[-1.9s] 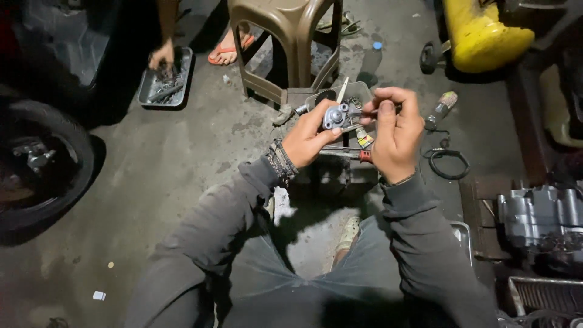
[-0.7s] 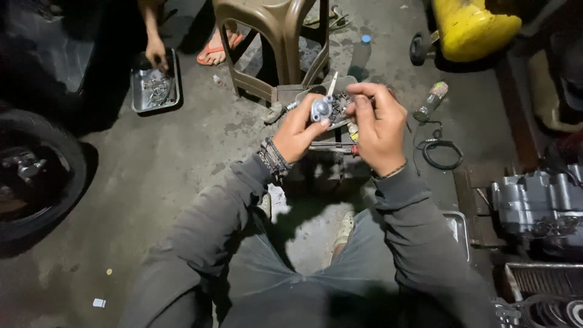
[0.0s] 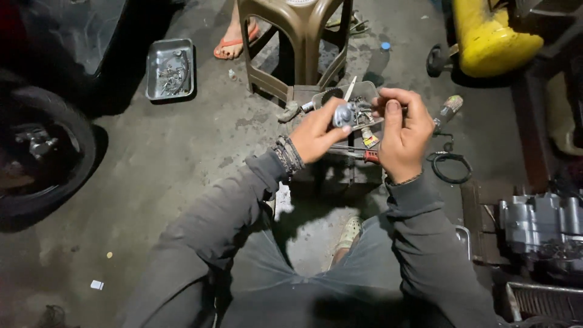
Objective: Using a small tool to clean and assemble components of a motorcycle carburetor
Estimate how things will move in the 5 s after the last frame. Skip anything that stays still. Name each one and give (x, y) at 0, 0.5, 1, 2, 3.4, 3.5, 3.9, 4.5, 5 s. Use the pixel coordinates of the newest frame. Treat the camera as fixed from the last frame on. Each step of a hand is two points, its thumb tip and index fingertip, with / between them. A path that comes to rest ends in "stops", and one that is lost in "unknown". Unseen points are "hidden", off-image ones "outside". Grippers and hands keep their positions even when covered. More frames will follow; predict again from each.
silver metal flanged engine part: (343, 116) (348, 119) (346, 112) (331, 96) (345, 115) (345, 114) (347, 119) stops
thin metal pick tool: (371, 107) (370, 108) (371, 105) (370, 108) hidden hidden (366, 109) (375, 108) (387, 105)
left hand: (349, 132)/(349, 110) (355, 135)/(356, 111) (352, 127)/(351, 107) (339, 107)/(341, 94) (353, 131)/(353, 110) stops
right hand: (396, 99)/(380, 92) (391, 98)/(374, 93) (391, 98)/(376, 92) (378, 105)/(364, 99) (363, 108)/(351, 105) (363, 108)/(351, 104) (373, 103)/(359, 100) (397, 100)/(375, 105) (380, 101)/(382, 90)

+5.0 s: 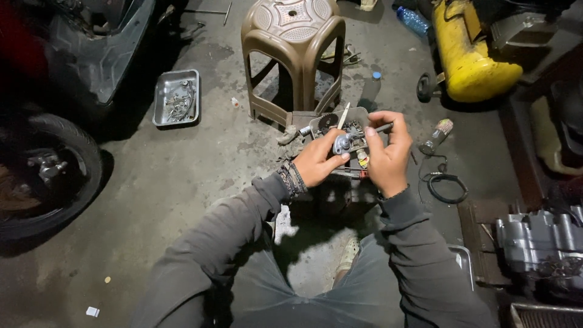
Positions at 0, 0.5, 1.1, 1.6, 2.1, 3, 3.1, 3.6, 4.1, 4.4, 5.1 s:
silver metal flanged engine part: (342, 144) (342, 142) (336, 134) (332, 130) (341, 140) (341, 138) (341, 137) (321, 118) (337, 133) (336, 134) (347, 145)
thin metal pick tool: (375, 129) (373, 128) (381, 131) (380, 127) (381, 126) (373, 129) (377, 126) (384, 125) (370, 129) (390, 125) (373, 135)
left hand: (348, 156)/(349, 138) (348, 155)/(348, 137) (343, 147)/(342, 129) (339, 144)/(337, 126) (347, 151)/(350, 132) (346, 152)/(348, 134) (347, 151)/(348, 133) (330, 129)/(329, 111) (344, 148)/(344, 124) (343, 145)/(343, 126) (338, 155)/(349, 140)
right hand: (369, 126)/(371, 117) (371, 125)/(371, 119) (377, 126)/(377, 123) (373, 122)/(375, 117) (378, 122)/(377, 117) (371, 124)/(370, 120) (376, 122)/(376, 118) (380, 121)/(380, 115) (365, 125)/(366, 121) (391, 119)/(393, 115) (366, 132)/(366, 127)

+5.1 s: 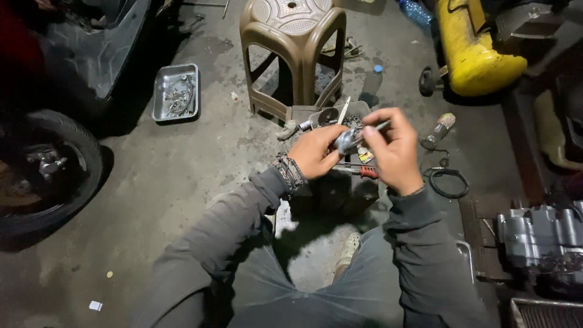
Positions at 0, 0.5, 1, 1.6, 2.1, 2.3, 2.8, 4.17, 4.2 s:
silver metal flanged engine part: (347, 139) (345, 144) (333, 129) (345, 142) (338, 137) (341, 140) (335, 131) (339, 138) (338, 137)
thin metal pick tool: (373, 128) (369, 130) (384, 123) (375, 124) (377, 123) (374, 126) (380, 125) (369, 128) (367, 128)
left hand: (338, 150)/(350, 134) (344, 152)/(350, 138) (342, 142)/(342, 129) (347, 153)/(349, 135) (340, 147)/(344, 127) (340, 146)/(346, 131) (343, 139)/(344, 124) (336, 147)/(341, 130) (335, 146)/(341, 130)
right hand: (366, 126)/(367, 120) (362, 126)/(363, 115) (392, 111)/(394, 104) (380, 115)/(380, 109) (385, 115)/(382, 111) (375, 121)/(375, 114) (380, 121)/(380, 113) (369, 124)/(362, 119) (364, 126)/(357, 121)

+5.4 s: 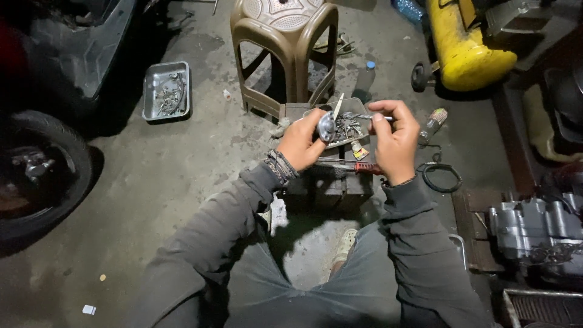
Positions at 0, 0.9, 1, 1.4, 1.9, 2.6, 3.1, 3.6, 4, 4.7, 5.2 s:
silver metal flanged engine part: (325, 127) (322, 123) (321, 122) (329, 129) (333, 132) (331, 133) (336, 134) (339, 134) (335, 132) (321, 118) (320, 117)
thin metal pick tool: (372, 118) (368, 121) (372, 117) (364, 124) (366, 126) (367, 128) (365, 126) (360, 127) (361, 127) (375, 117) (364, 124)
left hand: (327, 136)/(330, 120) (326, 132)/(329, 115) (324, 132)/(326, 114) (327, 137)/(334, 123) (329, 137)/(338, 122) (339, 144)/(337, 122) (344, 146)/(341, 126) (342, 146)/(340, 131) (331, 145)/(336, 126) (319, 132)/(321, 114) (316, 130)/(319, 114)
right hand: (379, 116)/(370, 107) (371, 119)/(367, 98) (379, 115)/(376, 96) (365, 121)/(362, 103) (363, 121)/(357, 105) (369, 123)/(366, 111) (365, 125)/(355, 120) (356, 128)/(346, 123) (362, 127)/(353, 125) (377, 120)/(368, 114) (365, 124)/(355, 121)

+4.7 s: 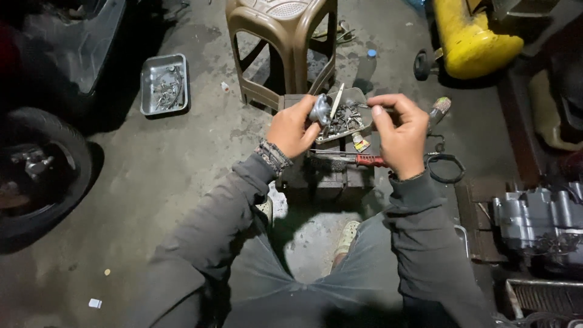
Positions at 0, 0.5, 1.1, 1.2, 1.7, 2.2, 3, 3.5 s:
silver metal flanged engine part: (320, 109) (319, 108) (328, 117) (327, 116) (325, 113) (319, 110) (327, 119) (332, 129)
thin metal pick tool: (375, 108) (364, 114) (357, 117) (354, 120) (355, 121) (366, 116) (350, 130) (352, 130)
left hand: (318, 124)/(320, 105) (315, 121)/(318, 105) (323, 129)/(326, 113) (324, 129)/(327, 113) (321, 128)/(324, 111) (318, 124)/(322, 107) (323, 130)/(329, 112) (331, 138)/(330, 127)
right hand: (377, 110)/(369, 104) (365, 115)/(355, 111) (355, 118)/(346, 115) (351, 119)/(341, 117) (354, 121)/(347, 118) (372, 116)/(360, 115) (354, 126)/(342, 126) (358, 126)/(345, 124)

